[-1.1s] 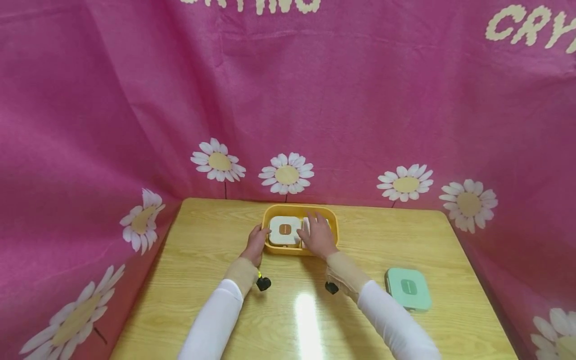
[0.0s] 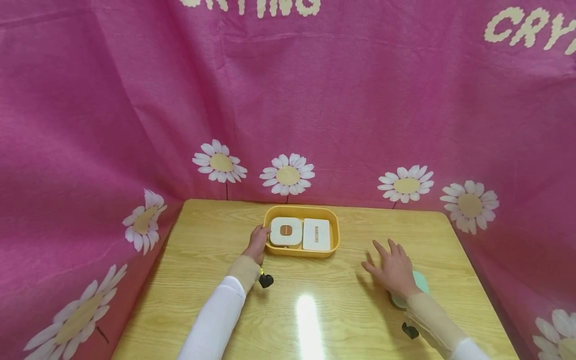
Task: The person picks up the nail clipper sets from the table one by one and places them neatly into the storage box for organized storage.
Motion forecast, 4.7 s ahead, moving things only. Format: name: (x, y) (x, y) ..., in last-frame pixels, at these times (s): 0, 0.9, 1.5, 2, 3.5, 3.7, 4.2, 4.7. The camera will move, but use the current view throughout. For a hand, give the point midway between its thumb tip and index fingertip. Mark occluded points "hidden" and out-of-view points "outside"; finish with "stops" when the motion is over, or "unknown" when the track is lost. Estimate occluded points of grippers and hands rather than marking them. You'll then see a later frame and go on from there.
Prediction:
mint green nail clipper case: (410, 288) (408, 290) (407, 289) (405, 289) (387, 261) (380, 257) (362, 242) (344, 231)
right hand: (369, 249) (389, 277) (392, 285) (390, 283) (373, 257) (367, 252) (351, 238) (335, 227)

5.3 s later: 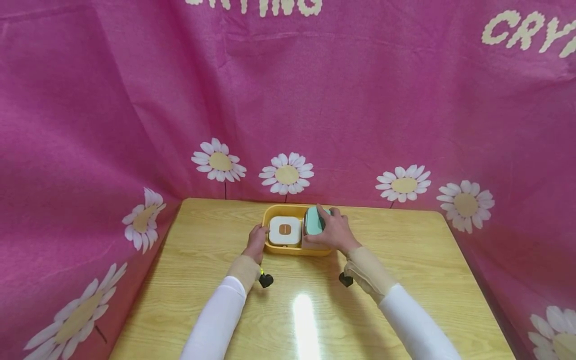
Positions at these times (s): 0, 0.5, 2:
right hand: (314, 218) (308, 222) (306, 229)

